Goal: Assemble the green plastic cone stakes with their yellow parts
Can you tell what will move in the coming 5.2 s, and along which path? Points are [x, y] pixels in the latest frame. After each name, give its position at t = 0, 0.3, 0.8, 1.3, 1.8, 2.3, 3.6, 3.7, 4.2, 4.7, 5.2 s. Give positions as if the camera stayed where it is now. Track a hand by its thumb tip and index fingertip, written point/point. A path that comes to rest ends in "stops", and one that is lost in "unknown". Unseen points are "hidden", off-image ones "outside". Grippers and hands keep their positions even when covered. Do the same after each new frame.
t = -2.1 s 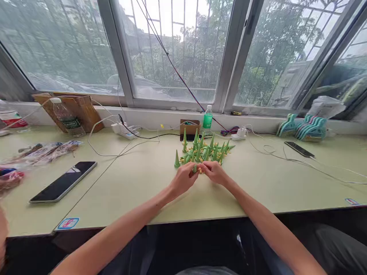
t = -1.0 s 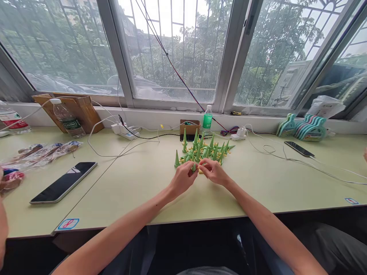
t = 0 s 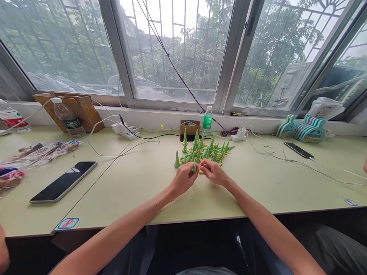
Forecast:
green plastic cone: [194, 168] [195, 169] [194, 168] [195, 171] [194, 172] [195, 172] [196, 173] [196, 173] [173, 139] [173, 148] [175, 149]
small yellow plastic part: [199, 169] [200, 169] [199, 168] [199, 170] [198, 171] [199, 171] [199, 171] [199, 171] [179, 144] hidden hidden
left hand: [197, 171]/[197, 173] [199, 171]/[197, 175] [198, 170]/[199, 172] [197, 171]/[197, 174] [197, 172]/[197, 175] [197, 172]/[197, 175] [197, 173]/[198, 177] [196, 173]/[198, 176] [182, 142]/[179, 140] [182, 152]/[177, 152] [181, 149]/[178, 149]
right hand: [200, 167]/[202, 170] [200, 167]/[206, 173] [200, 166]/[205, 171] [200, 167]/[202, 171] [201, 168]/[202, 172] [200, 169]/[203, 173] [200, 168]/[208, 175] [199, 166]/[207, 175] [201, 163]/[201, 169] [199, 164]/[198, 165] [199, 165]/[198, 165]

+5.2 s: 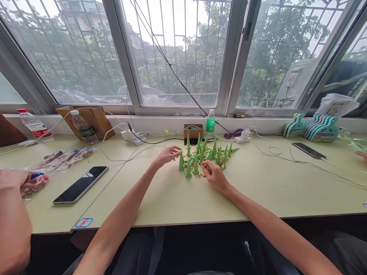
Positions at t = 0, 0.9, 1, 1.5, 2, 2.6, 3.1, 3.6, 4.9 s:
left hand: [184, 152]/[182, 152] [193, 169]/[185, 173] [193, 170]/[185, 174] [195, 175]/[191, 176] [199, 177]/[197, 177] [198, 174]/[189, 177] [195, 169]/[185, 174] [195, 170]/[185, 174] [196, 169]/[191, 172]
right hand: [203, 167]/[202, 168] [202, 171]/[194, 167] [203, 171]/[195, 167] [203, 173]/[195, 170] [205, 173]/[198, 168] [204, 172]/[194, 165] [207, 170]/[198, 162] [206, 170]/[199, 163] [201, 175]/[203, 174]

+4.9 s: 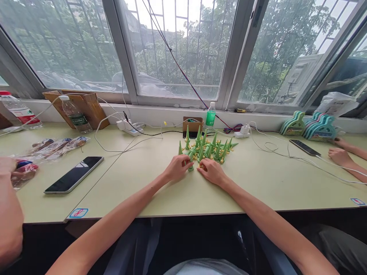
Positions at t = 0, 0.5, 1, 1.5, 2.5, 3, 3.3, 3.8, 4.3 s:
left hand: [194, 163]/[189, 166] [192, 163]/[190, 165] [192, 162]/[188, 165] [194, 161]/[190, 165] [194, 163]/[190, 166] [194, 160]/[189, 164] [196, 162]/[191, 165] [197, 165]/[196, 163] [196, 158]/[195, 161]
right hand: [198, 168]/[201, 168] [200, 164]/[200, 167] [200, 163]/[199, 166] [200, 162]/[198, 166] [201, 162]/[203, 171] [199, 163]/[200, 166] [200, 163]/[203, 170] [201, 161]/[207, 170] [204, 159]/[207, 166]

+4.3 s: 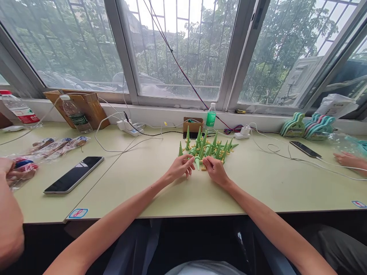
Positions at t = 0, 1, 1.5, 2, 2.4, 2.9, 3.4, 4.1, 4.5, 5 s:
left hand: [196, 158]/[196, 162] [197, 163]/[194, 158] [194, 156]/[195, 173] [199, 168]/[198, 168] [199, 167]/[198, 166] [198, 163]/[195, 160] [198, 164]/[196, 164] [199, 167]/[200, 162] [197, 167]/[199, 164] [198, 167]/[197, 156]

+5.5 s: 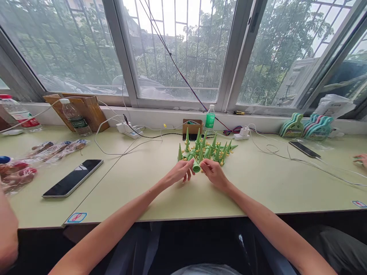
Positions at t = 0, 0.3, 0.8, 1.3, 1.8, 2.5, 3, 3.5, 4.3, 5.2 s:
left hand: [195, 160]/[194, 173] [197, 165]/[193, 172] [198, 167]/[197, 168] [196, 161]/[194, 173] [200, 171]/[193, 172] [199, 169]/[198, 164] [193, 157]/[193, 172] [198, 166]/[195, 173] [201, 171]/[198, 170] [198, 166]/[197, 166]

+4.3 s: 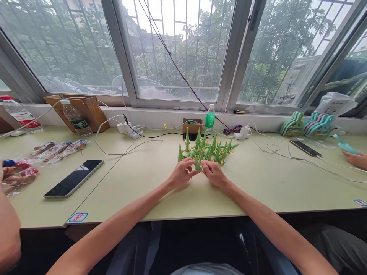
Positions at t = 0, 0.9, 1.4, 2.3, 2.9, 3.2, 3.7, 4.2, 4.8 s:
left hand: [201, 170]/[199, 170] [198, 166]/[197, 166] [195, 159]/[192, 175] [198, 165]/[194, 173] [201, 170]/[200, 164] [198, 166]/[195, 163] [198, 163]/[195, 173] [200, 170]/[202, 167] [195, 161]/[194, 169]

